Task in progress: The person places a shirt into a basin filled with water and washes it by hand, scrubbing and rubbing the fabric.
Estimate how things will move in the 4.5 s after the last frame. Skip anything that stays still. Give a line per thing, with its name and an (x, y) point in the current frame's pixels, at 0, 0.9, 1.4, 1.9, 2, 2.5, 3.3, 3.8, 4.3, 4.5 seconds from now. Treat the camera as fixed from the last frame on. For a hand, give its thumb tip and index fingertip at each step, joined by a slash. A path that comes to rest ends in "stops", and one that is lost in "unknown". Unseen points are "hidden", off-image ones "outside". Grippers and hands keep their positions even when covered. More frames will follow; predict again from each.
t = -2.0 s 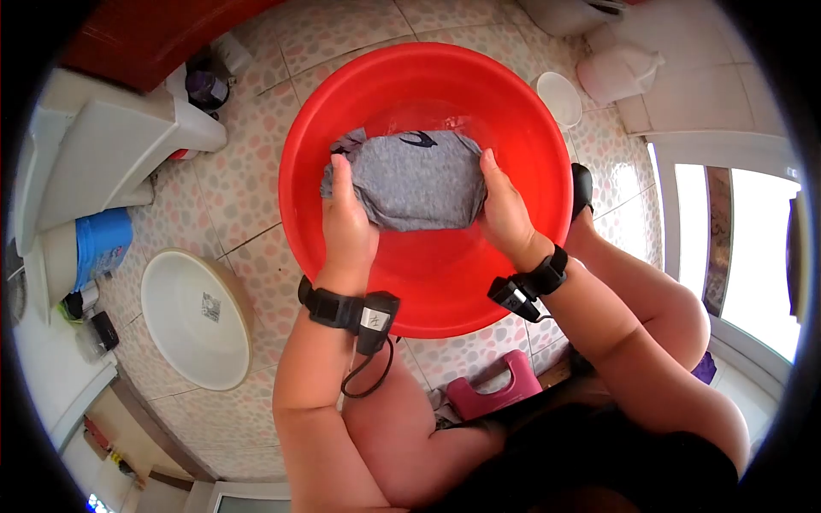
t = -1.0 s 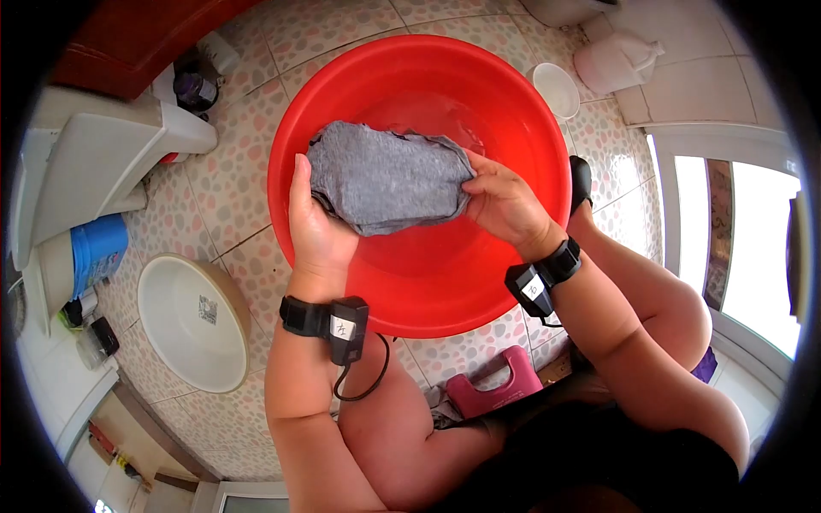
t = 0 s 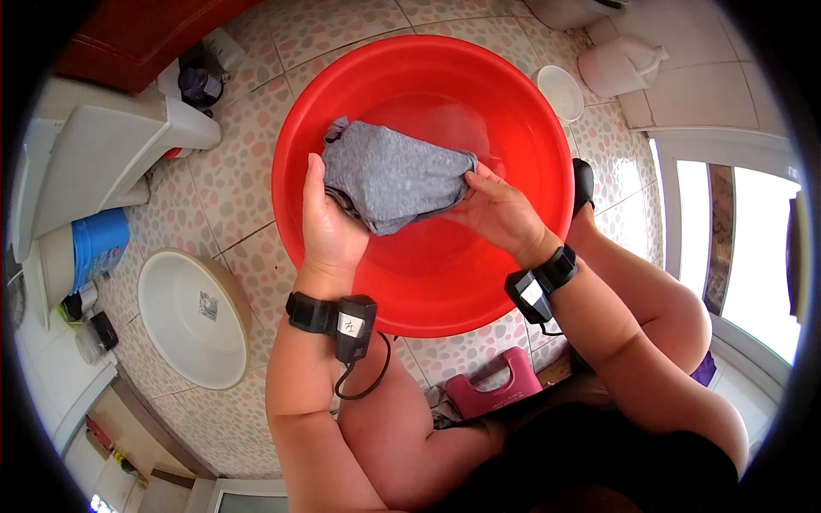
gray shirt with black bird print: (391, 176) (390, 180) (381, 164) (374, 169) (370, 169) (372, 170) (410, 176) (413, 174) (425, 169) (428, 161)
left hand: (306, 150)/(355, 129) (386, 150)/(396, 148) (382, 137)/(407, 161) (379, 143)/(394, 151) (385, 150)/(403, 155) (385, 145)/(406, 158) (357, 150)/(380, 148) (356, 152)/(374, 143) (366, 164)/(378, 150) (350, 162)/(381, 154)
right hand: (471, 165)/(443, 153) (412, 187)/(413, 193) (395, 155)/(413, 178) (392, 150)/(413, 173) (387, 167)/(406, 184) (390, 166)/(411, 183) (466, 130)/(437, 149) (488, 133)/(452, 151) (520, 113)/(470, 116) (532, 104)/(485, 101)

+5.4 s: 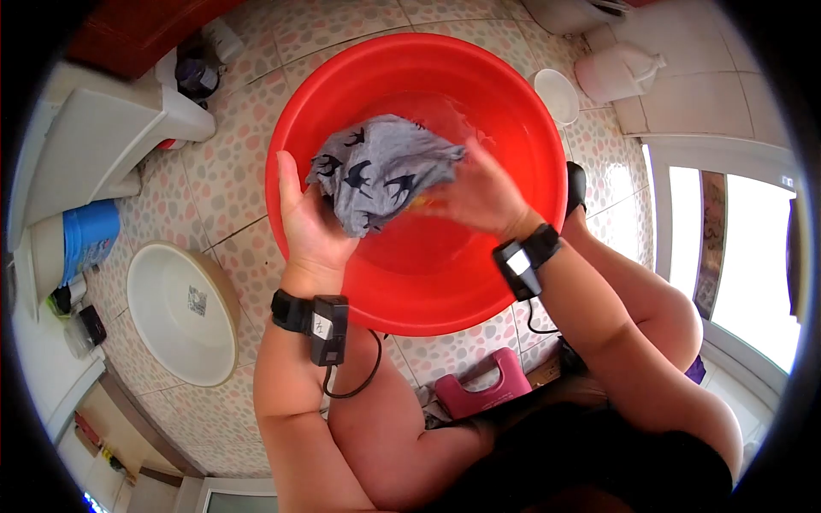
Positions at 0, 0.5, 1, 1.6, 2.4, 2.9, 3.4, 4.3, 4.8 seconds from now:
gray shirt with black bird print: (409, 162) (401, 164) (401, 163) (391, 163) (396, 199) (375, 183) (368, 184) (414, 159) (409, 168)
right hand: (474, 134)/(426, 134) (491, 135)/(461, 126) (475, 186)/(476, 194) (412, 192)/(395, 159) (443, 286)/(438, 261) (436, 281)/(418, 249) (434, 143)/(423, 135) (476, 123)/(469, 122) (458, 266)/(448, 262)

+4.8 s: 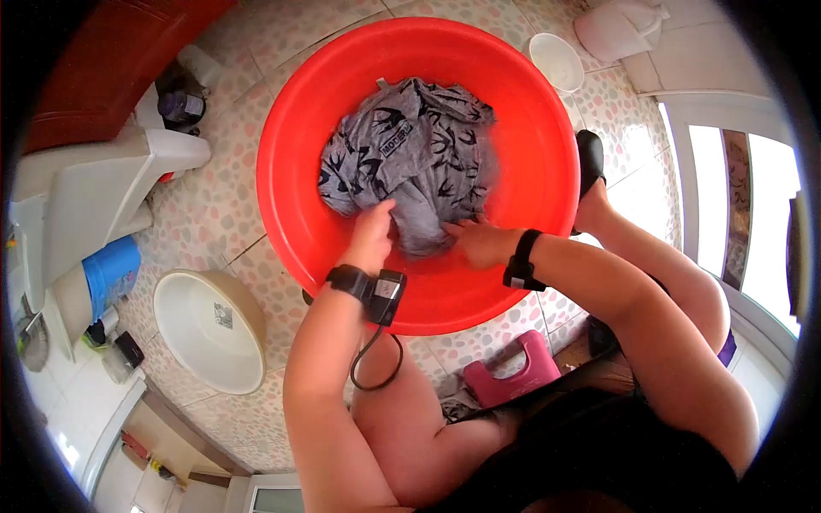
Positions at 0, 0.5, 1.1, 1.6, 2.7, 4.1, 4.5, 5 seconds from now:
gray shirt with black bird print: (408, 160) (410, 165) (429, 82) (393, 146) (410, 165) (421, 174) (420, 173) (430, 174)
left hand: (395, 201)/(395, 202) (408, 210)/(407, 207) (327, 114)/(325, 71) (325, 194)/(326, 169) (389, 263)/(393, 235) (403, 237)/(400, 216) (351, 177)/(335, 171) (367, 172)/(361, 169)
right hand: (471, 257)/(461, 252) (490, 219)/(486, 206) (542, 0)/(548, 11) (499, 152)/(476, 144) (494, 227)/(462, 208) (487, 194)/(494, 186) (498, 190)/(496, 180) (501, 146)/(480, 130)

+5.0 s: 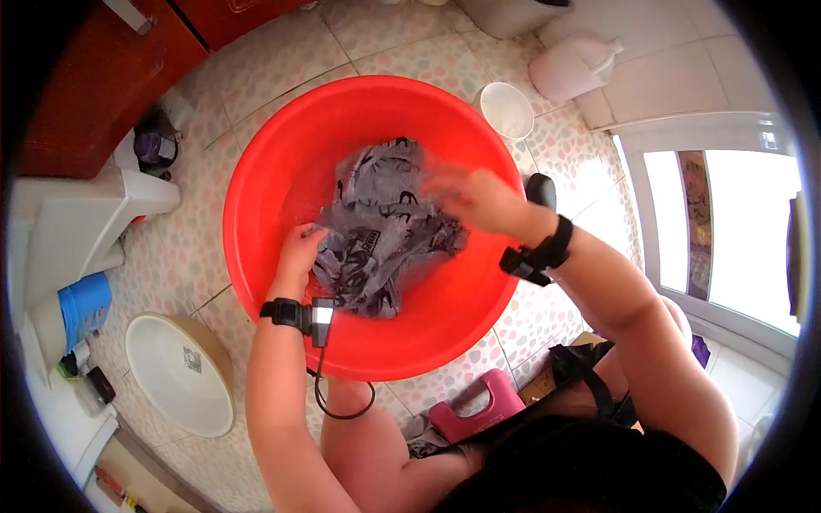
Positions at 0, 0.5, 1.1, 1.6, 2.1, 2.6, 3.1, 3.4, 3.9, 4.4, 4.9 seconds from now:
gray shirt with black bird print: (385, 227) (380, 224) (369, 226) (358, 236) (355, 237) (350, 243) (347, 256) (359, 256) (343, 244) (368, 228) (421, 247)
left hand: (325, 227)/(320, 223) (311, 231)/(321, 231) (314, 224)/(315, 202) (312, 223)/(329, 194) (323, 231)/(319, 204) (309, 215)/(347, 208) (310, 211)/(337, 204) (314, 214)/(354, 209) (299, 213)/(324, 197) (317, 206)/(332, 202) (353, 205)/(381, 221)
right hand: (446, 202)/(427, 189) (484, 118)/(484, 123) (530, 104)/(515, 101) (359, 184)/(345, 191) (369, 202)/(350, 203) (357, 226)/(333, 230) (360, 230)/(349, 206) (334, 189)/(330, 223) (346, 240)/(351, 226) (387, 175)/(377, 169) (405, 239)/(409, 251)

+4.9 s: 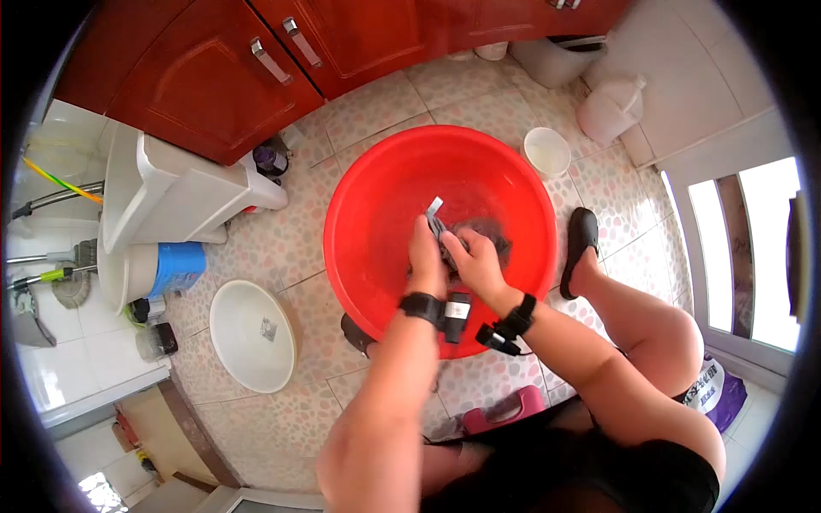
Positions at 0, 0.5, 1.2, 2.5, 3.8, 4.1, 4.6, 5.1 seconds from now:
gray shirt with black bird print: (462, 244) (451, 270) (457, 257) (460, 265) (451, 259) (457, 247) (444, 251) (437, 270)
left hand: (419, 212)/(437, 224) (460, 240)/(468, 242) (435, 234)/(448, 231) (442, 233)/(454, 228) (430, 237)/(440, 235) (425, 221)/(445, 219) (421, 230)/(438, 235) (445, 218)/(457, 222)
right hand: (447, 232)/(452, 244) (466, 232)/(472, 232) (445, 234)/(440, 227) (445, 211)/(449, 203) (442, 235)/(437, 220) (451, 193)/(449, 185) (441, 249)/(435, 237) (450, 215)/(448, 206)

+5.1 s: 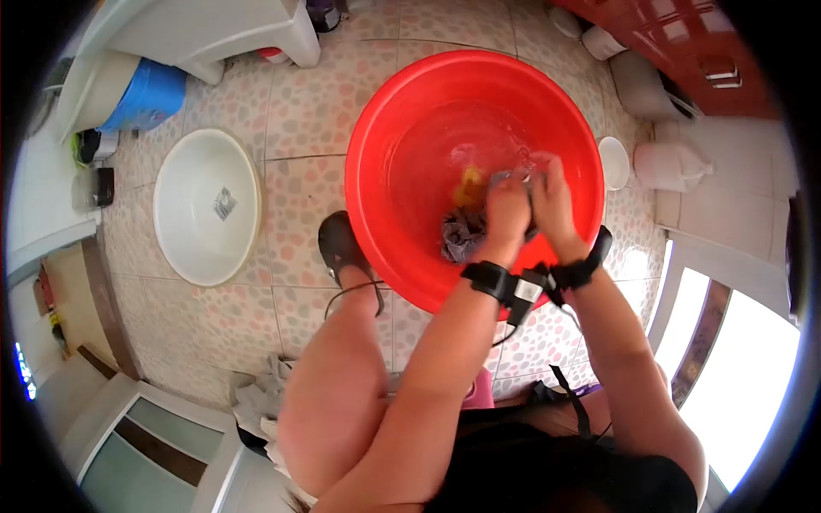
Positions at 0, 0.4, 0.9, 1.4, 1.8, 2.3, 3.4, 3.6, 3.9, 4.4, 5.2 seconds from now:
gray shirt with black bird print: (485, 215) (497, 201) (525, 192) (510, 202) (499, 198) (518, 191) (553, 207) (558, 205) (527, 195) (511, 199) (492, 188)
left hand: (523, 167)/(526, 177) (496, 170)/(514, 179) (514, 169)/(514, 173) (511, 166)/(523, 176) (521, 174)/(527, 190) (498, 164)/(522, 171) (553, 127)/(547, 142) (547, 129)/(542, 130) (528, 122)/(533, 142) (499, 159)/(495, 177) (494, 178)/(504, 189)
right hand: (535, 168)/(536, 157) (514, 191)/(511, 179) (570, 163)/(559, 153) (529, 178)/(529, 166) (538, 160)/(539, 146) (517, 186)/(513, 169) (592, 178)/(592, 161) (608, 178)/(602, 168) (549, 173)/(542, 169) (525, 133)/(523, 144) (514, 166)/(512, 172)

